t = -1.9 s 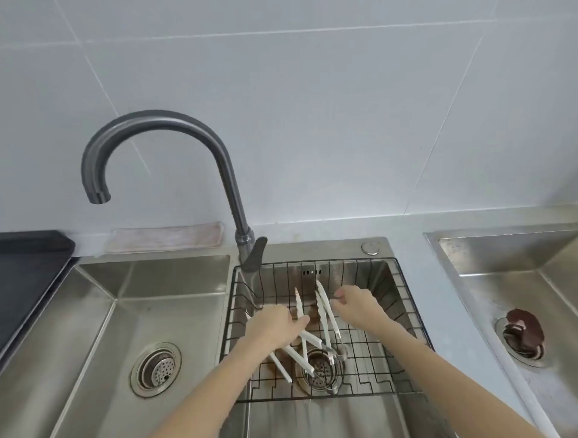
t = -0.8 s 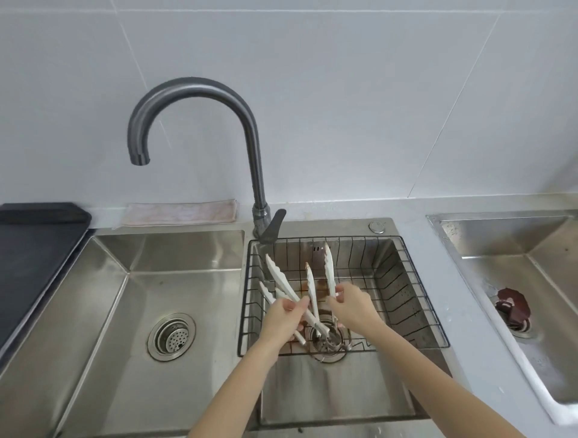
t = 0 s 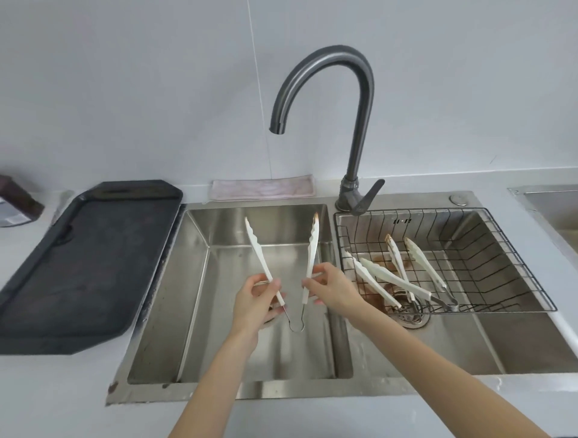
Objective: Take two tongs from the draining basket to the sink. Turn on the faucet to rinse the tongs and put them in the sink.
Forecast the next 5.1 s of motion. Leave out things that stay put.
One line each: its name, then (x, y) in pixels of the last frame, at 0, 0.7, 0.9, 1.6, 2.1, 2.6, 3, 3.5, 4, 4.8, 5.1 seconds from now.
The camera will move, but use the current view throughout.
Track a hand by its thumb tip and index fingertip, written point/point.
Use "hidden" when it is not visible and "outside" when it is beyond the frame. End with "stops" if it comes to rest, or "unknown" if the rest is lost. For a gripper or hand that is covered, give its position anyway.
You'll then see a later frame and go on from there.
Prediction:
white tongs with metal hinge: (287, 266) (267, 244) (269, 241) (270, 246) (252, 249) (242, 265) (243, 274) (256, 269) (283, 265) (282, 272) (286, 271)
left hand: (278, 278)/(273, 276) (258, 251)/(253, 248) (261, 251)/(255, 247) (260, 256)/(257, 252) (242, 257)/(236, 251) (232, 264)/(226, 262) (230, 281)/(233, 279) (246, 283)/(252, 281) (276, 278)/(281, 274) (269, 230)/(273, 231) (271, 218)/(281, 224)
right hand: (301, 275)/(306, 270) (369, 184)/(380, 174) (374, 189)/(376, 184) (373, 197)/(378, 193) (281, 226)/(268, 231) (266, 247)/(253, 253) (270, 236)/(263, 242) (273, 227)/(264, 238) (281, 240)/(294, 229) (292, 264)/(281, 276) (291, 258)/(283, 274)

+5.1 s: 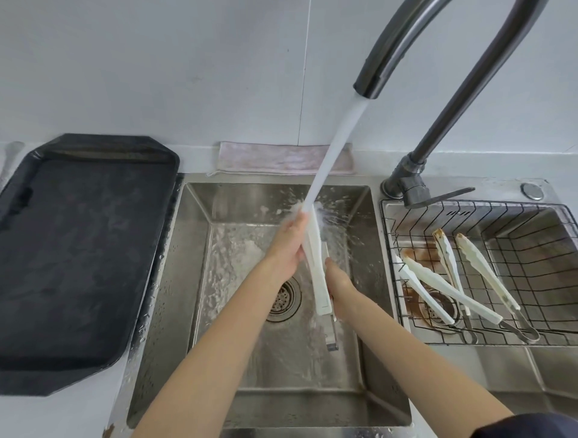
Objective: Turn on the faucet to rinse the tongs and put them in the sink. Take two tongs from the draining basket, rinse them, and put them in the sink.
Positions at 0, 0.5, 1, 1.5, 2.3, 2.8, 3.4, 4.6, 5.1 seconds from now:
white tongs with metal hinge: (321, 275) (311, 264) (297, 249) (275, 287) (271, 310) (274, 323) stops
white tongs with metal hinge: (471, 284) (471, 284) (471, 284) (471, 284) (471, 284) (471, 284) (471, 284) (483, 277) (428, 291)
left hand: (307, 209)/(315, 213) (272, 215)/(284, 218) (270, 241)/(278, 239) (257, 281)/(253, 266) (255, 307)/(259, 290) (265, 296)/(261, 277) (408, 275)/(398, 246) (479, 286)/(475, 295) (420, 293)/(426, 301)
right hand: (326, 258)/(312, 273) (328, 227)/(321, 231) (307, 215)/(314, 211) (292, 269)/(289, 274) (284, 292)/(290, 293) (311, 283)/(326, 260) (456, 276)/(452, 248) (508, 286)/(500, 271) (448, 284)/(442, 269)

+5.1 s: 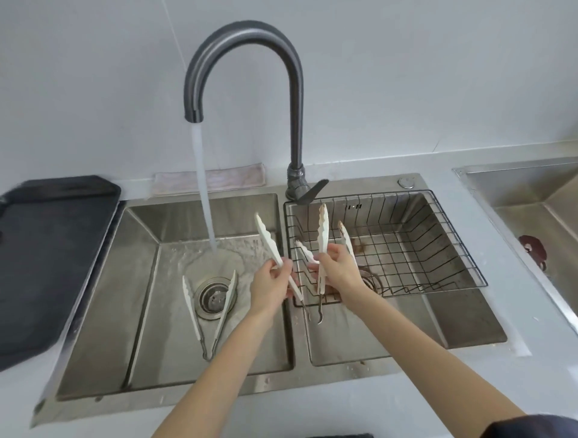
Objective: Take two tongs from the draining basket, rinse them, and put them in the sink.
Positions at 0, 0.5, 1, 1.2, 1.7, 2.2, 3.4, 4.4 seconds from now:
white tongs with metal hinge: (302, 260) (211, 265) (187, 260) (188, 267) (191, 275) (190, 272) (234, 261) (224, 244)
left hand: (287, 259)/(290, 264) (198, 260)/(193, 255) (173, 257)/(166, 249) (169, 263)/(168, 259) (174, 279)/(181, 280) (183, 282)/(191, 279) (214, 231)/(212, 235) (201, 216)/(210, 217)
right hand: (315, 252)/(319, 245) (240, 247)/(230, 251) (213, 241)/(206, 248) (214, 247)/(207, 251) (215, 218)/(205, 230) (203, 239)/(190, 253) (257, 248)/(245, 254) (245, 239)/(234, 245)

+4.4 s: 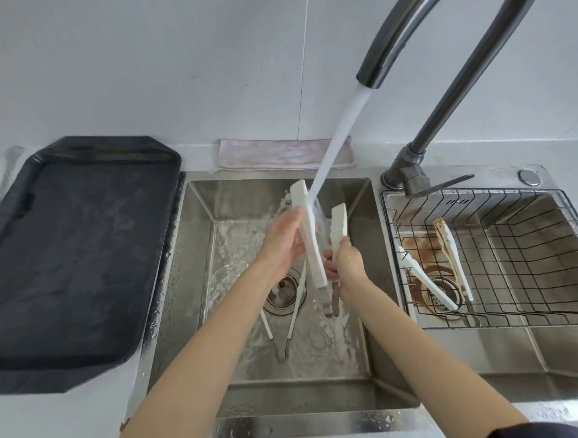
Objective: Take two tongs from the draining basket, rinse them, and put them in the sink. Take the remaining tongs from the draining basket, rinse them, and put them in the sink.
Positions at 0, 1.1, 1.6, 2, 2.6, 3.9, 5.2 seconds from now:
white tongs with metal hinge: (325, 244) (281, 322) (276, 322) (275, 331) stops
white tongs with metal hinge: (442, 273) (442, 273) (442, 273) (442, 273) (442, 273) (437, 267) (495, 265)
left hand: (300, 207)/(312, 210) (259, 314)/(251, 296) (259, 318)/(249, 304) (261, 302)/(248, 287) (345, 265)/(336, 235) (446, 279)/(418, 266) (493, 285)/(500, 286)
right hand: (344, 237)/(326, 242) (304, 309)/(306, 314) (298, 312)/(304, 308) (310, 297)/(313, 287) (386, 269)/(384, 242) (461, 270)/(457, 264) (513, 252)/(511, 250)

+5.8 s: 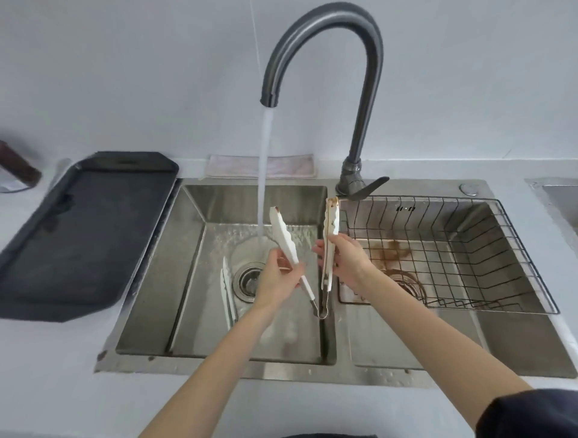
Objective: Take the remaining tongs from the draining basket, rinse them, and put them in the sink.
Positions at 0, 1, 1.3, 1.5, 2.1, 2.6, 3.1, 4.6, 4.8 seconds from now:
white tongs with metal hinge: (312, 256) (237, 250) (242, 255) (245, 253) (256, 252) (275, 245) (279, 252) (245, 247) (246, 259)
left hand: (300, 260)/(291, 254) (220, 240)/(217, 239) (224, 250)/(229, 254) (227, 255)/(232, 256) (244, 257)/(255, 256) (264, 250)/(272, 248) (255, 229)/(261, 235) (210, 211)/(215, 209) (217, 229)/(223, 229)
right hand: (323, 236)/(316, 236) (261, 225)/(253, 231) (266, 204)/(258, 218) (264, 200)/(257, 212) (253, 208)/(253, 204) (270, 206)/(278, 191) (299, 222)/(297, 225) (251, 211)/(260, 203) (249, 221)/(257, 219)

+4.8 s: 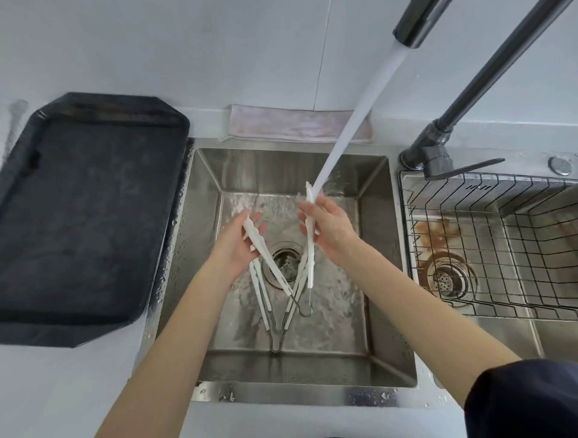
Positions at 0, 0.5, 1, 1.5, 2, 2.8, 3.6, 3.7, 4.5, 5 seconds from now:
white tongs with metal hinge: (277, 289) (277, 289) (277, 289) (277, 289) (278, 239) (275, 193) (333, 197) (343, 186) (351, 202) (368, 214)
white tongs with metal hinge: (275, 305) (275, 305) (275, 305) (275, 305) (279, 254) (281, 211) (327, 215) (334, 203) (348, 221) (370, 240)
white tongs with metal hinge: (291, 250) (282, 290) (283, 294) (285, 283) (285, 285) (297, 245) (313, 251) (314, 240) (324, 251) (331, 261)
left hand: (255, 215)/(261, 213) (256, 262)/(251, 248) (255, 270)/(257, 255) (261, 260)/(259, 248) (274, 263)/(252, 242) (285, 230)/(282, 218) (314, 192)/(316, 194) (324, 184)/(324, 175) (319, 182)/(315, 187) (307, 182)/(308, 187)
right hand: (300, 207)/(304, 200) (309, 253)/(310, 249) (309, 258)/(310, 256) (308, 250)/(312, 245) (291, 258)/(314, 244) (290, 198)/(296, 199) (336, 219)/(338, 219) (342, 212)/(343, 211) (345, 211)/(349, 209) (480, 170)/(475, 164)

